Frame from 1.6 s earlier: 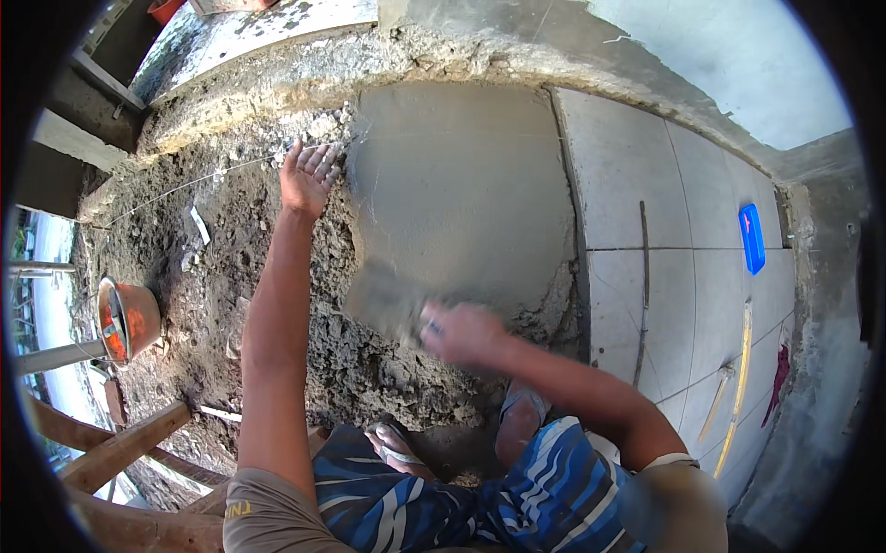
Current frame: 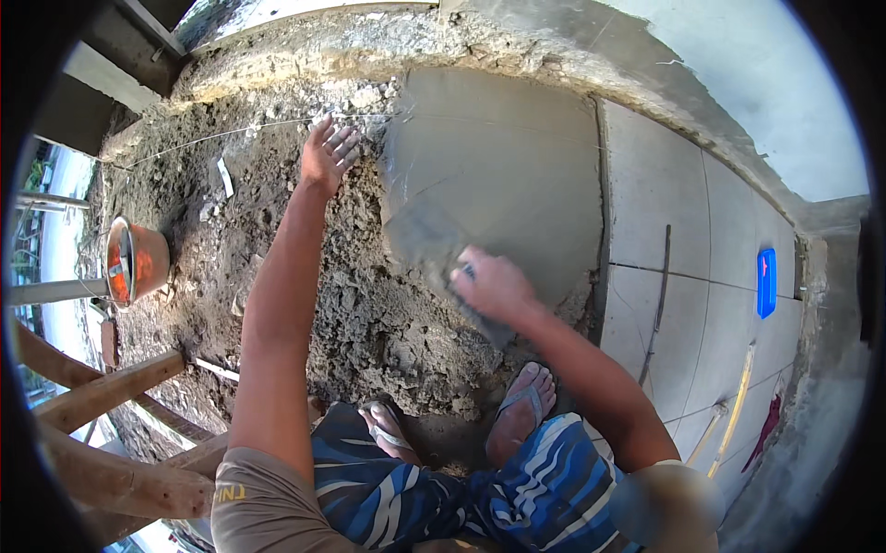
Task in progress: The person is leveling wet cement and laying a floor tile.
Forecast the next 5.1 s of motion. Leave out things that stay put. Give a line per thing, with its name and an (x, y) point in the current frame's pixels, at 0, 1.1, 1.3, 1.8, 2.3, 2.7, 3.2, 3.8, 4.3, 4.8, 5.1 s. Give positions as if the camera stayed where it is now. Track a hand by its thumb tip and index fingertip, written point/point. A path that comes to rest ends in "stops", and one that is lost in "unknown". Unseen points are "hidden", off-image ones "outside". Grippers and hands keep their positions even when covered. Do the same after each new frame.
rectangular plastering float: (446, 265) (481, 315) (444, 324) (365, 329) (381, 335) (381, 335) (381, 335) (381, 335) (381, 335) (389, 346) (582, 393)
left hand: (327, 117)/(333, 127) (330, 174)/(328, 157) (334, 172)/(333, 154) (327, 184)/(319, 161) (416, 249)/(415, 219) (413, 538)/(407, 519) outside/(270, 551) outside outside outside (494, 535)/(487, 519)
right hand: (462, 274)/(471, 262) (499, 334)/(506, 314) (468, 345)/(474, 322) (389, 362)/(393, 324) (277, 231)/(314, 200) (371, 493)/(386, 469) unknown

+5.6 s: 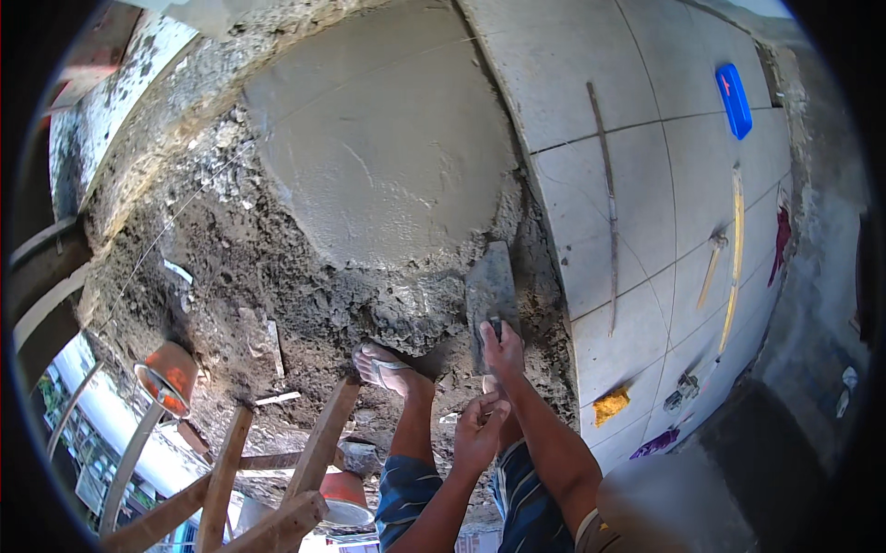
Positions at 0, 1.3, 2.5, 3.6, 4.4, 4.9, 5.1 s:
rectangular plastering float: (493, 301) (480, 75) (528, 277) (456, 43) (454, 55) (425, 57) (415, 66)
left hand: (501, 407)/(497, 396) (474, 369)/(466, 356) (506, 371)/(497, 355) (494, 358)/(482, 345) (504, 355)/(489, 340) stops
right hand: (487, 325)/(495, 333) (473, 91)/(493, 106) (524, 309)/(528, 319) (453, 22)/(469, 40) (465, 46)/(475, 67) (438, 44)/(435, 63) (428, 56)/(433, 71)

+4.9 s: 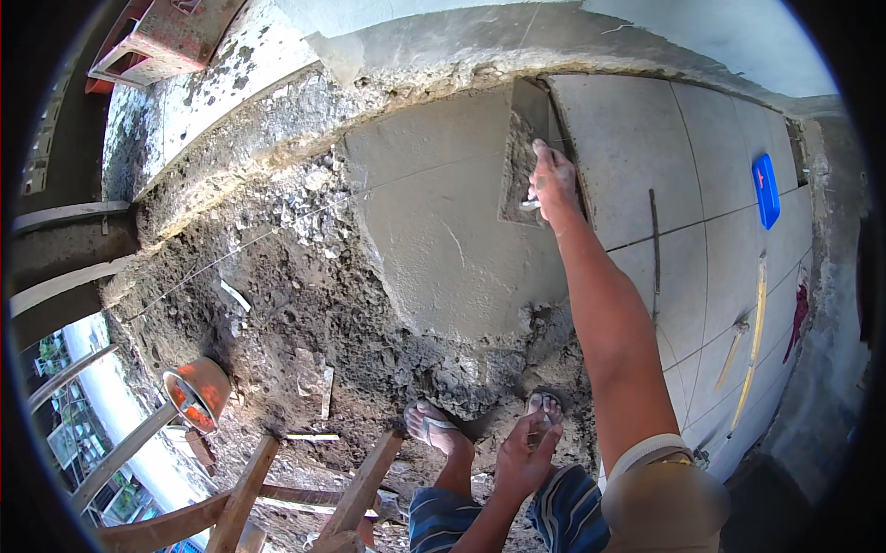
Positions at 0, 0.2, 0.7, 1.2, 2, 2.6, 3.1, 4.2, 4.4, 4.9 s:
rectangular plastering float: (525, 152) (513, 158) (469, 169) (526, 156) (476, 169) (521, 159) (414, 194) (443, 298) (441, 270) (483, 233)
left hand: (558, 428)/(543, 417) (560, 429)/(546, 418) (561, 428)/(550, 417) (565, 430)/(555, 415) (566, 428)/(560, 415) (569, 421)/(560, 410) (577, 435)/(567, 413) (586, 456)/(565, 433) (594, 456)/(572, 431) (587, 468)/(569, 441)
right hand: (536, 141)/(529, 158) (525, 150)/(525, 163) (481, 166)/(490, 167) (529, 153)/(530, 163) (479, 173)/(497, 169) (526, 151)/(537, 157) (425, 190)/(436, 191) (460, 323)/(457, 298) (462, 293)/(460, 268) (487, 248)/(497, 238)

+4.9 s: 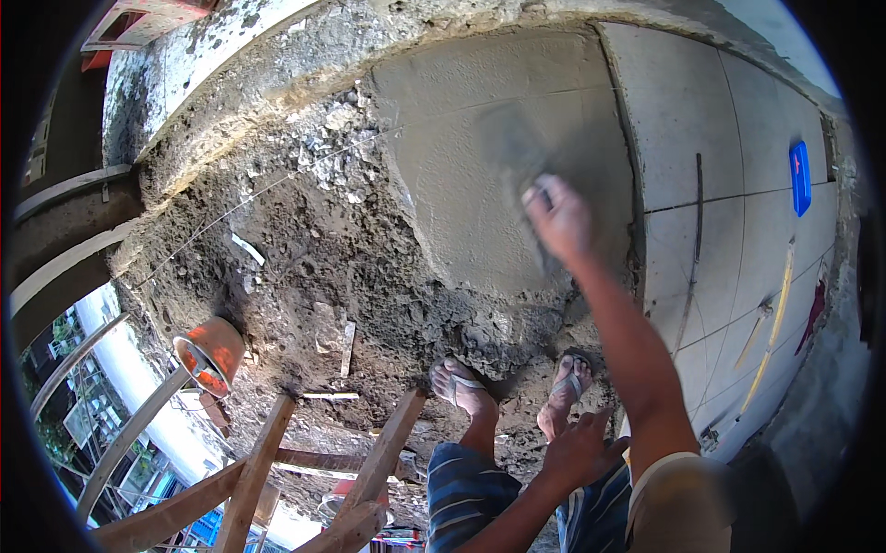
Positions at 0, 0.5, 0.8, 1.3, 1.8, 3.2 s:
rectangular plastering float: (526, 180) (458, 238) (558, 208) (514, 206) (607, 269) (461, 338)
left hand: (622, 441)/(604, 411) (602, 478)/(597, 458) (615, 462)/(601, 430) (611, 468)/(597, 438) (619, 462)/(601, 430) (601, 482)/(594, 465)
right hand: (531, 196)/(541, 186) (458, 262)/(468, 246) (558, 235)/(571, 223) (524, 231)/(535, 218) (606, 276)/(617, 267) (483, 353)/(495, 334)

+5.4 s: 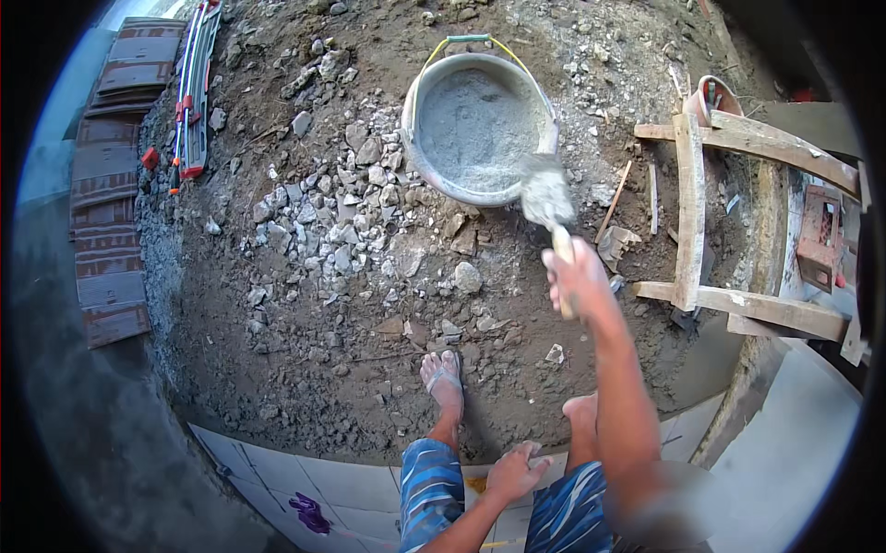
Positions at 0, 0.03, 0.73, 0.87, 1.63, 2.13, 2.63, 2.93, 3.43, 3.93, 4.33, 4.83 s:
wooden-handled masonry trowel: (552, 221) (546, 206) (504, 184) (526, 233) (698, 384) (717, 388) (733, 369) (741, 338) (731, 366) (721, 376) (714, 390) (730, 349)
left hand: (551, 461)/(537, 448) (550, 459)/(537, 447) (536, 454)/(519, 444) (529, 450)/(514, 439) (642, 350)/(638, 345) (742, 274)/(734, 266) (745, 284)/(739, 283) (745, 288)/(738, 290) (747, 294)/(739, 301) (750, 299)/(739, 300) (763, 303)/(753, 301) (762, 302)/(752, 302)
right hand: (545, 254)/(555, 256) (540, 239)/(550, 242) (509, 253)/(517, 245) (527, 299)/(538, 283) (681, 400)/(679, 398) (713, 391)/(710, 387) (731, 371)/(726, 368) (737, 341)/(734, 337) (729, 365)/(727, 361) (714, 389)/(711, 382) (711, 392)/(708, 388) (726, 358)/(722, 349)

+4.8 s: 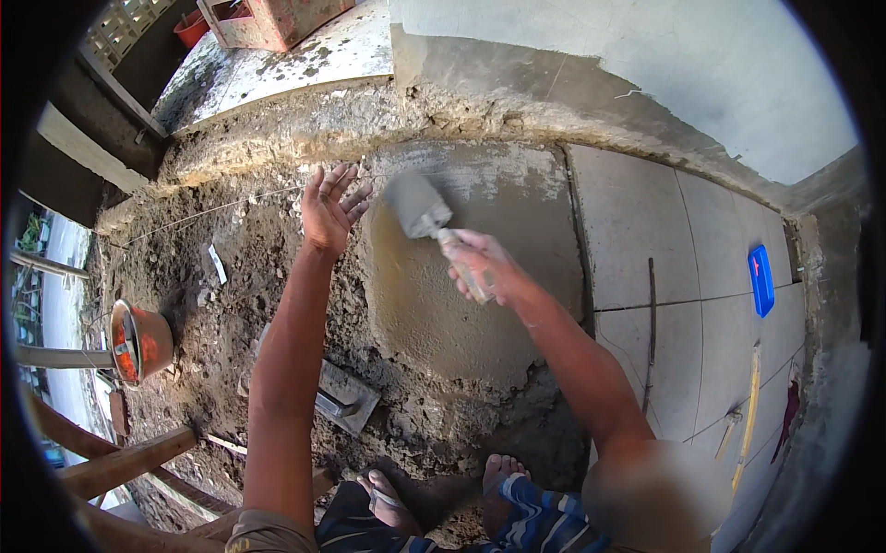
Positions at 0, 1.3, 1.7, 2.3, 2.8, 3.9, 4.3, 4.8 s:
wooden-handled masonry trowel: (435, 228) (541, 271) (491, 281) (513, 336) (445, 375) outside outside outside
left hand: (318, 168)/(346, 166) (313, 185)/(339, 185) (316, 184)/(341, 185) (331, 188)/(357, 191) (318, 211)/(336, 211) unknown
right hand: (449, 248)/(441, 243) (550, 298)/(543, 291) (508, 319)/(497, 304) (534, 372)/(525, 356) (488, 411)/(471, 398) outside outside outside

